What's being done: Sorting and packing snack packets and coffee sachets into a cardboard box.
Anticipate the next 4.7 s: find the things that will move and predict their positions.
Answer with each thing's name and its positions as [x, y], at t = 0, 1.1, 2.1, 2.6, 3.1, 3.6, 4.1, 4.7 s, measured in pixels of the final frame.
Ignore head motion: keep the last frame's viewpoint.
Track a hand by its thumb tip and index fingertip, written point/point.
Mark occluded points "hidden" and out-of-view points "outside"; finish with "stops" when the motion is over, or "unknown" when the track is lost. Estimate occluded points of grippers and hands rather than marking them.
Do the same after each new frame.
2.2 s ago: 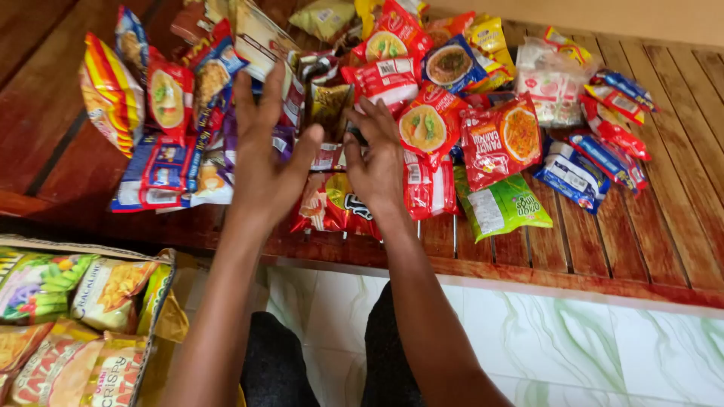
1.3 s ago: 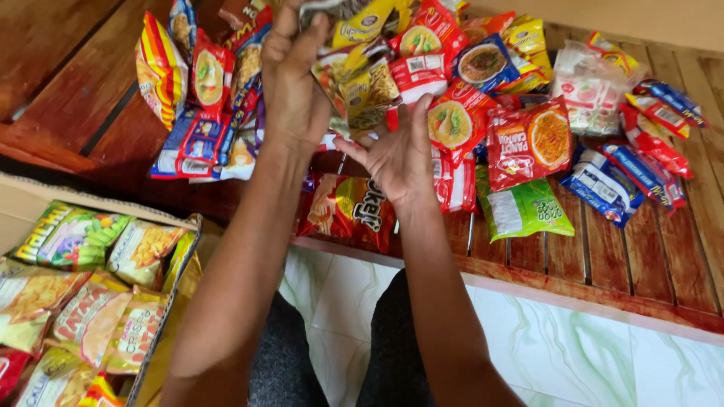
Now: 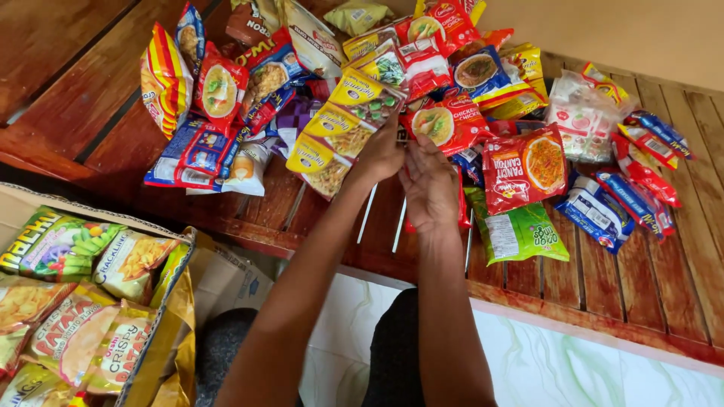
strip of yellow oyster sauce sachets: [353, 111] [342, 124] [348, 140] [343, 146] [359, 160] [339, 101] [358, 119] [363, 105]
purple packet: [292, 122] [292, 122] [292, 122] [292, 122] [292, 122] [292, 122] [311, 117] [317, 100]
red chicken noodle packet: [446, 123] [446, 123] [446, 123] [446, 123] [446, 123] [446, 123] [446, 123] [431, 120]
red packet with white stripe: [462, 203] [462, 203] [462, 203] [462, 203] [462, 203] [462, 203] [462, 203] [423, 192]
left hand: [396, 146]/[398, 102] [340, 210]/[310, 167] [326, 183]/[329, 162] [316, 184]/[318, 170] [317, 227]/[338, 192] [314, 178]/[316, 168] [331, 180]/[318, 162] [339, 160]/[328, 142]
right hand: [423, 149]/[419, 136] [390, 134]/[387, 109] [335, 184]/[349, 160] [330, 194]/[333, 179] [418, 119]/[400, 120] [349, 12]/outside [344, 157]/[348, 120] [346, 133]/[351, 99]

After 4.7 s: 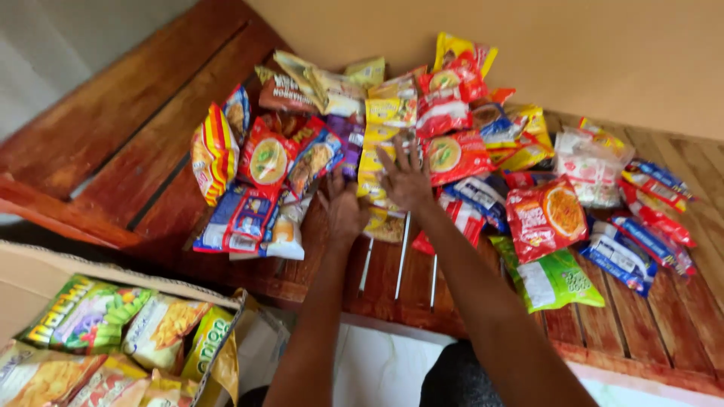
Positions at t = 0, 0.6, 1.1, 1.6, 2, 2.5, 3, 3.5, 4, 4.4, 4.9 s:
red chicken noodle packet: [456, 156] [455, 137] stops
red packet with white stripe: [452, 224] [462, 204] stops
left hand: [368, 198]/[356, 182] [366, 204]/[365, 186] [372, 207]/[365, 180] [367, 199]/[371, 195] [376, 218]/[373, 192] [368, 208]/[369, 194] [363, 200]/[368, 197] [362, 208]/[364, 192] [349, 189]/[339, 170] [364, 188]/[366, 188] [357, 189]/[361, 188]
right hand: [374, 172]/[378, 142] [391, 196]/[406, 167] [391, 192]/[388, 182] [393, 183]/[399, 178] [380, 189]/[398, 170] [391, 185]/[403, 171] [395, 187]/[399, 176] [394, 197]/[402, 171] [385, 193]/[387, 173] [399, 177]/[396, 173] [394, 192]/[404, 163]

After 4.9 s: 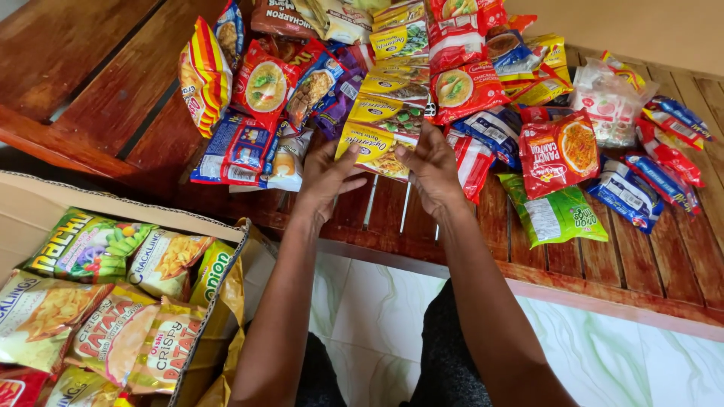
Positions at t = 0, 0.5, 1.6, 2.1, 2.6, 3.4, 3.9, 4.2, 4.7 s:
strip of yellow oyster sauce sachets: [391, 96] [387, 99] [395, 102] [397, 107] [394, 108] [391, 115] [389, 116] [389, 115] [399, 125]
left hand: [355, 145]/[359, 143] [348, 150]/[341, 128] [369, 144]/[366, 144] [373, 143]/[380, 142] [373, 145]/[374, 133] [370, 153]/[375, 139] [363, 150]/[367, 138] [364, 158]/[368, 145] [368, 175]/[361, 148]
right hand: [395, 149]/[407, 118] [381, 178]/[389, 126] [392, 152]/[404, 147] [402, 145]/[403, 141] [404, 133]/[409, 132] [390, 143]/[401, 125] [389, 157]/[397, 141] [414, 131]/[401, 135] [408, 143]/[412, 127]

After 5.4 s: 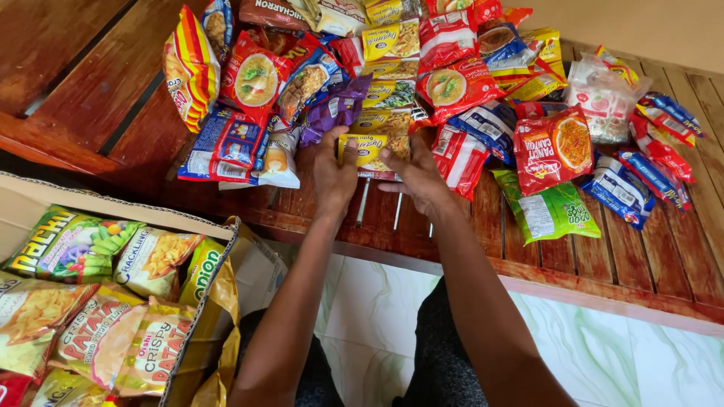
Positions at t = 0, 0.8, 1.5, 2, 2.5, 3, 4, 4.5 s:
strip of yellow oyster sauce sachets: [385, 111] [389, 105] [383, 112] [387, 108] [388, 105] [388, 110] [385, 126] [379, 122]
left hand: [354, 140]/[345, 128] [358, 142]/[348, 139] [353, 142]/[356, 145] [361, 142]/[358, 138] [370, 173]/[355, 135] [364, 171]/[352, 129] [358, 179]/[345, 144] [351, 174]/[339, 142]
right hand: [378, 150]/[399, 132] [387, 143]/[415, 132] [401, 134]/[405, 134] [413, 142]/[407, 138] [410, 143]/[403, 148] [400, 175]/[403, 136] [401, 184]/[404, 151] [393, 180]/[394, 147]

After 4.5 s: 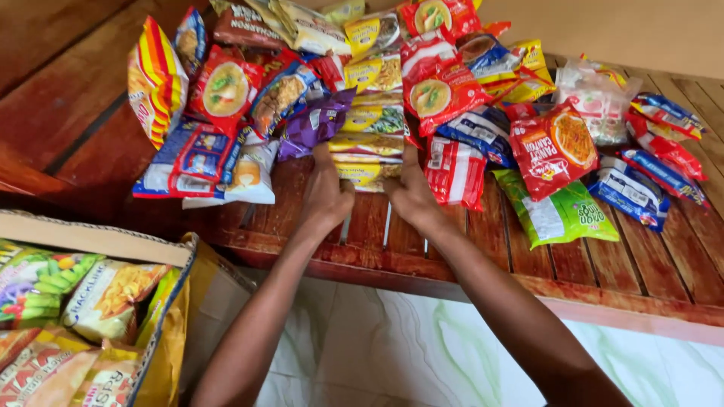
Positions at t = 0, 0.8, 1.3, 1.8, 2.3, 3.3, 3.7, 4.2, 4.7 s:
strip of yellow oyster sauce sachets: [371, 122] [378, 129] [374, 133] [375, 139] [376, 139] [375, 137] [372, 141] [370, 144] [375, 140]
left hand: [344, 180]/[329, 147] [360, 194]/[351, 168] [359, 196]/[349, 171] [356, 203]/[351, 162] [359, 184]/[336, 173] [361, 195]/[357, 136] [364, 198]/[358, 132] [363, 195]/[354, 138] [362, 193]/[350, 138]
right hand: [389, 183]/[388, 149] [396, 163]/[423, 119] [385, 194]/[382, 142] [383, 194]/[381, 161] [386, 176]/[398, 152] [383, 187]/[391, 154] [376, 200]/[390, 134] [379, 194]/[381, 142] [379, 201]/[357, 147]

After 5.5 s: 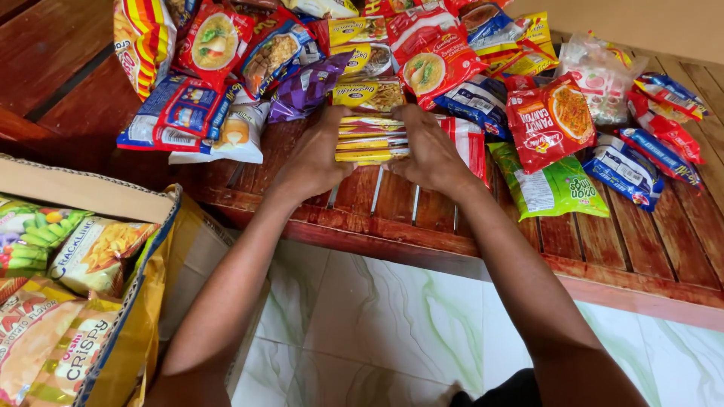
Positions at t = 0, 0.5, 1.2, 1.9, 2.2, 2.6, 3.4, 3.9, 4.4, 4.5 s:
strip of yellow oyster sauce sachets: [369, 115] [360, 119] [335, 94] [349, 114] [355, 117] [357, 112] [369, 128] [369, 135] stops
red snack packet with black and white logo: hidden hidden [391, 108] [438, 87] stops
purple packet: [307, 88] [307, 88] [307, 88] [307, 88] [307, 88] [307, 88] [307, 88] [354, 75] [356, 79] [352, 80]
red chicken noodle packet: [439, 69] [439, 69] [453, 60] [496, 43] stops
red packet with white stripe: [464, 147] [464, 147] [472, 149] [493, 144] stops
left hand: [358, 165]/[351, 113] [338, 174]/[341, 114] [318, 119]/[309, 93] [351, 156]/[343, 112] [342, 167]/[333, 101] [343, 170]/[346, 98] [361, 165]/[340, 102] [339, 100]/[327, 40] [362, 114]/[354, 76] [353, 109]/[353, 75]
right hand: [388, 171]/[394, 112] [372, 169]/[378, 117] [404, 125]/[391, 91] [343, 156]/[345, 103] [348, 150]/[352, 101] [357, 144]/[360, 113] [377, 164]/[380, 114] [378, 163]/[380, 118] stops

